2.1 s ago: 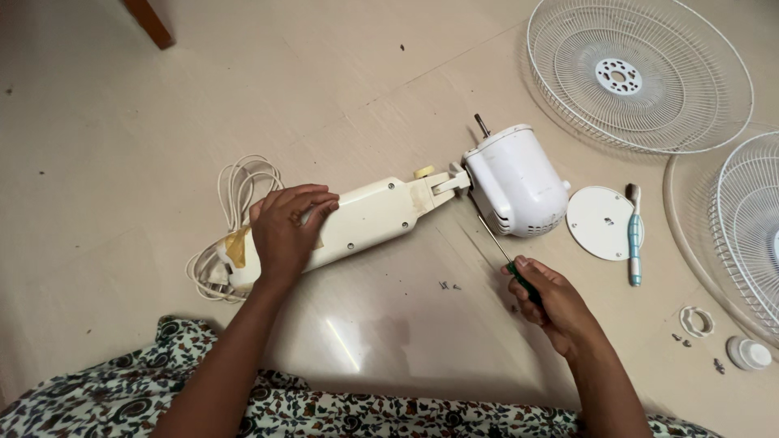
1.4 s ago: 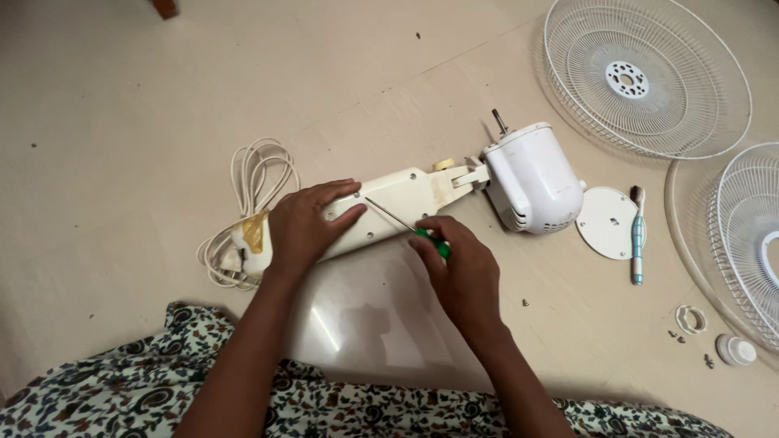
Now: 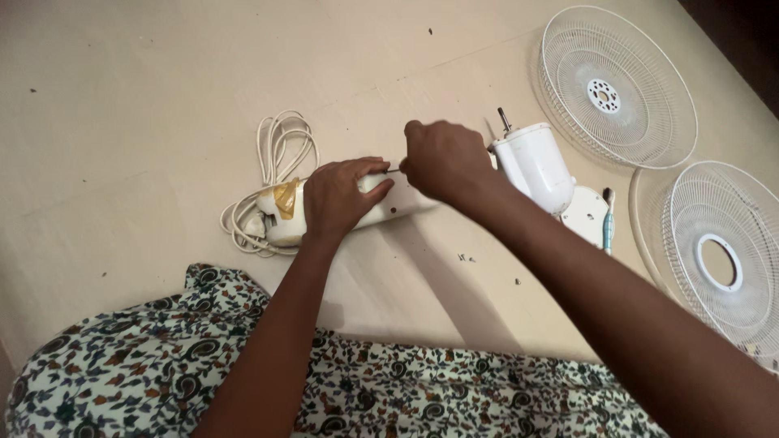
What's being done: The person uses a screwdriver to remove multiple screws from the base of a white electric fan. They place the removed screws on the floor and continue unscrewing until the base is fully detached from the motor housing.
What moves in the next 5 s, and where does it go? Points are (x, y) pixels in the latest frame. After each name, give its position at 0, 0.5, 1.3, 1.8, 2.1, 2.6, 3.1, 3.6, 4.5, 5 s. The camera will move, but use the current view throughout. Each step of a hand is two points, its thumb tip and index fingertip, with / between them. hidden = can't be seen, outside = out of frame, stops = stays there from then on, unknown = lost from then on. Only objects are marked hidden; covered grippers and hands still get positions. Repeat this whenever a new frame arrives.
green-handled screwdriver: (399, 170) (391, 167) (388, 167) (386, 167) (390, 168) (393, 167) (397, 167) (389, 166) stops
left hand: (391, 183)/(385, 167) (390, 183)/(380, 162) (387, 187)/(374, 170) (397, 222)/(373, 158) (396, 220)/(376, 158) (402, 223)/(369, 168) (395, 222)/(378, 159) stops
right hand: (404, 168)/(424, 149) (409, 151)/(409, 149) (394, 167)/(395, 160) (398, 146)/(404, 149) (409, 163)/(418, 156) (397, 161)/(404, 161) (413, 156)/(417, 154) (404, 154)/(401, 145) (394, 156)/(403, 154) (403, 148)/(404, 141)

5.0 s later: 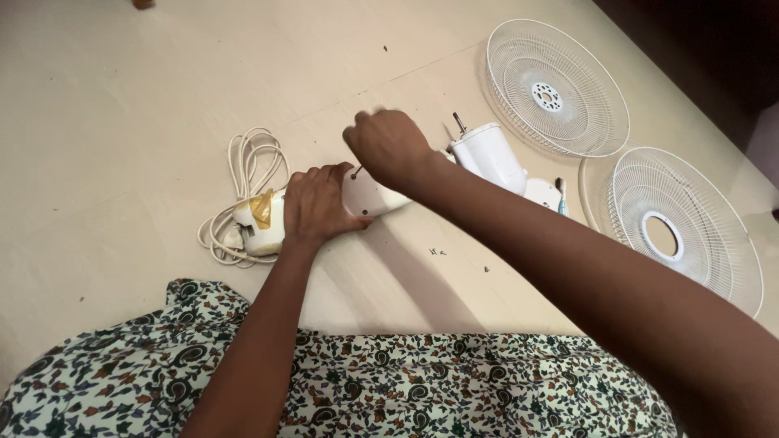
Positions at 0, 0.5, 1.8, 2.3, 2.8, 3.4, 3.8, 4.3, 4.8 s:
right hand: (371, 152)/(370, 146) (382, 158)/(392, 155) (372, 169)/(374, 166) (373, 156)/(375, 154) (364, 166)/(374, 158) (366, 159)/(370, 155) (363, 172)/(372, 163) (367, 158)/(370, 152) (373, 160)/(378, 150)

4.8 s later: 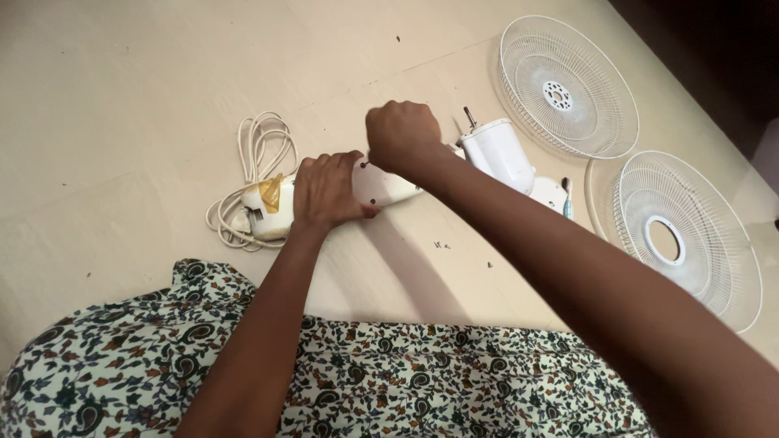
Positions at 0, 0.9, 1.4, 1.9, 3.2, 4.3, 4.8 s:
green-handled screwdriver: (368, 163) (367, 163) (369, 164) (380, 154) hidden hidden (383, 156)
right hand: (382, 150)/(387, 141) (382, 152)/(389, 144) (381, 155)/(383, 150) (392, 147)/(394, 153) (372, 152)/(376, 147) (360, 148)/(368, 140) (397, 158)/(400, 144)

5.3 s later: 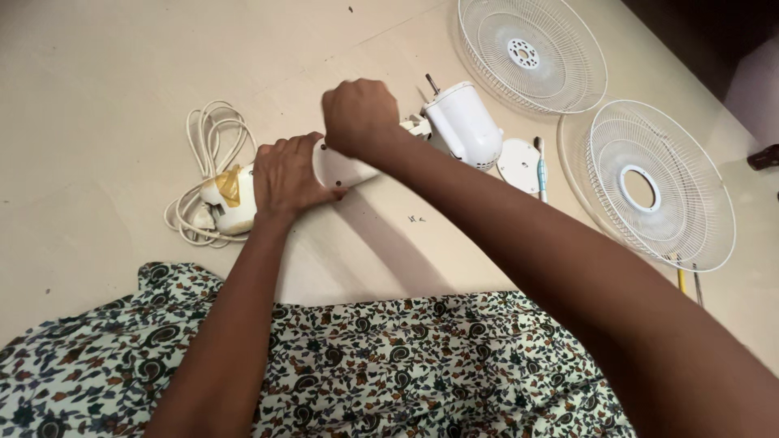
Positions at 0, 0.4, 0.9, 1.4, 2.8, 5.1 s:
green-handled screwdriver: (326, 145) (336, 140) (340, 140) (332, 146) (332, 144) (397, 171)
right hand: (336, 134)/(346, 125) (349, 124)/(345, 122) (346, 124)/(354, 125) (349, 131)/(349, 130) (339, 131)/(343, 125) (398, 174)/(396, 181)

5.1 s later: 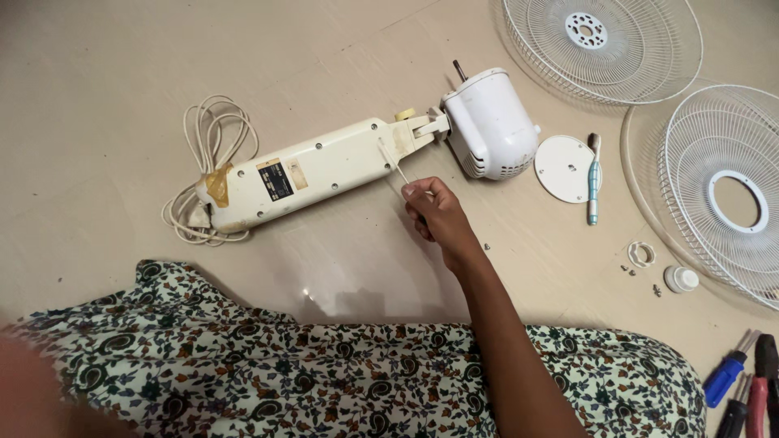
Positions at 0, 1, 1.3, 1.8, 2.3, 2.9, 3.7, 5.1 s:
green-handled screwdriver: (408, 185) (365, 170) (356, 164) (346, 162) (347, 163) (342, 159) (335, 156) (345, 148)
right hand: (408, 190)/(408, 196) (368, 176)/(376, 171) (357, 168)/(367, 168) (353, 159)/(364, 162) (353, 164)/(361, 166) (349, 163)/(359, 156) (342, 156)/(355, 147) (350, 147)/(368, 151)

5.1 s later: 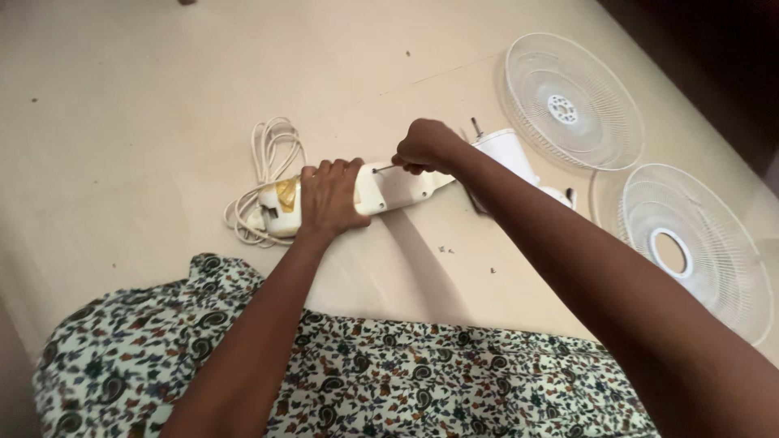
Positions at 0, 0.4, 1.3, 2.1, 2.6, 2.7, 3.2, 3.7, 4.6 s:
green-handled screwdriver: (394, 165) hidden hidden hidden hidden hidden (452, 151) (460, 165) (445, 158)
left hand: (366, 219)/(359, 162) (367, 218)/(359, 163) (367, 219)/(361, 162) (368, 217)/(362, 161) (370, 220)/(363, 160) (370, 219)/(364, 162) (375, 215)/(367, 154) (410, 201)/(411, 144) (413, 207)/(414, 148)
right hand: (400, 165)/(413, 170) (388, 168)/(393, 166) (387, 164)/(386, 159) (396, 166)/(399, 161) (391, 178)/(387, 165) (389, 166)/(394, 154) (457, 161)/(463, 170) (460, 172)/(464, 171) (450, 164)/(453, 158)

